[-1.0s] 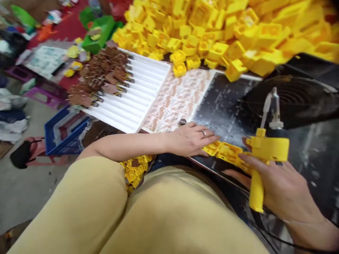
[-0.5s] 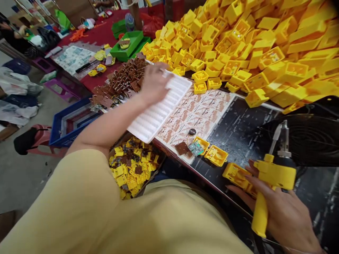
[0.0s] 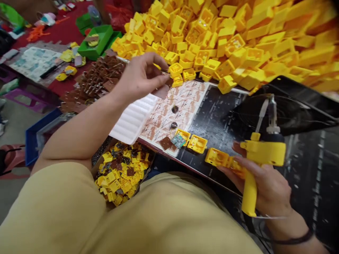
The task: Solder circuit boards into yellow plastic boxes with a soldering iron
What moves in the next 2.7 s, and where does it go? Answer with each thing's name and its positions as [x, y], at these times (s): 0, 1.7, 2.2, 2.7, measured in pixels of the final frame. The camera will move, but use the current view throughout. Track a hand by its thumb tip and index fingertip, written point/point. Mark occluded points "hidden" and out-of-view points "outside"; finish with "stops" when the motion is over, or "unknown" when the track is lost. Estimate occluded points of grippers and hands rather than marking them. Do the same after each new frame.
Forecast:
yellow soldering gun: [261, 155] hidden [263, 200] [259, 196]
yellow plastic box: [237, 167] [246, 169] stops
brown circuit board with wires: [162, 90] [208, 125] [211, 125] hidden
left hand: [172, 78]/[170, 73] [208, 145]/[204, 147] [209, 146]/[205, 147] [213, 146]/[205, 148]

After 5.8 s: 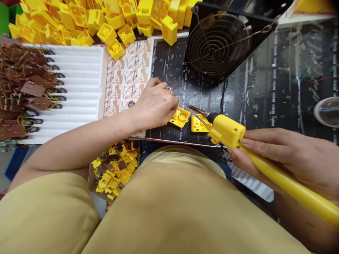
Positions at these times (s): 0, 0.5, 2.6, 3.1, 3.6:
yellow soldering gun: [229, 133] [264, 117] [231, 142] [232, 144] [243, 139]
yellow plastic box: [200, 123] [200, 123] [190, 118] stops
left hand: [173, 108]/[169, 113] [175, 85]/[170, 85] [179, 108]/[176, 112] [180, 108]/[177, 111] [183, 109]/[178, 110]
right hand: [232, 150]/[235, 147] [224, 139]/[225, 132] [230, 158]/[240, 158] [236, 161]/[237, 158] [246, 154]/[248, 139]

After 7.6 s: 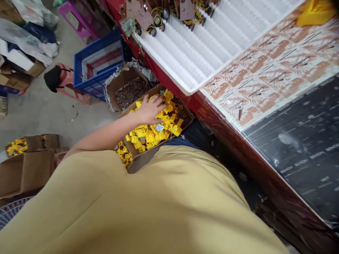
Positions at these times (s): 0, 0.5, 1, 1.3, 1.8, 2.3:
left hand: [163, 122]/[168, 106] [167, 126]/[172, 124] [162, 113]/[163, 106] [188, 132]/[192, 133] [223, 144]/[234, 154] [250, 147]/[264, 158]

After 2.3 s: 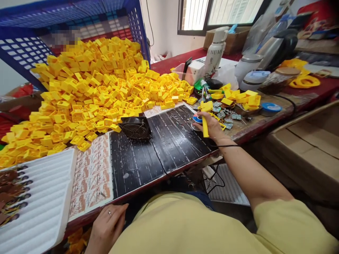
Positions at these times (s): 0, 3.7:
cardboard box of yellow assemblies: [77, 241] outside
left hand: [121, 210]/[129, 205] outside
right hand: [193, 117]/[196, 115] outside/[120, 247]

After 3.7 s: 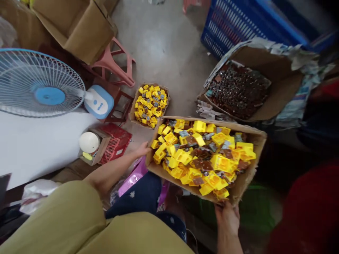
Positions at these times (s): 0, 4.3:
left hand: [156, 145]/[156, 144] [248, 215]/[247, 212]
right hand: [227, 191]/[225, 189] outside

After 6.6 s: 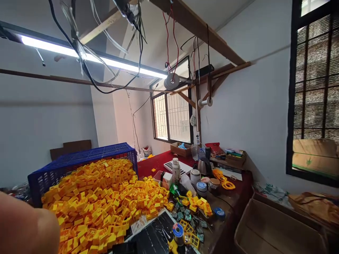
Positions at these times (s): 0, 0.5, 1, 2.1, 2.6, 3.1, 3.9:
empty white solder spool: [205, 103] [205, 103] [205, 103] [225, 70] [223, 76] [220, 82] [247, 52]
black hanging cord: [209, 64] [209, 64] [209, 64] [210, 79] [210, 83] [203, 95] [229, 73]

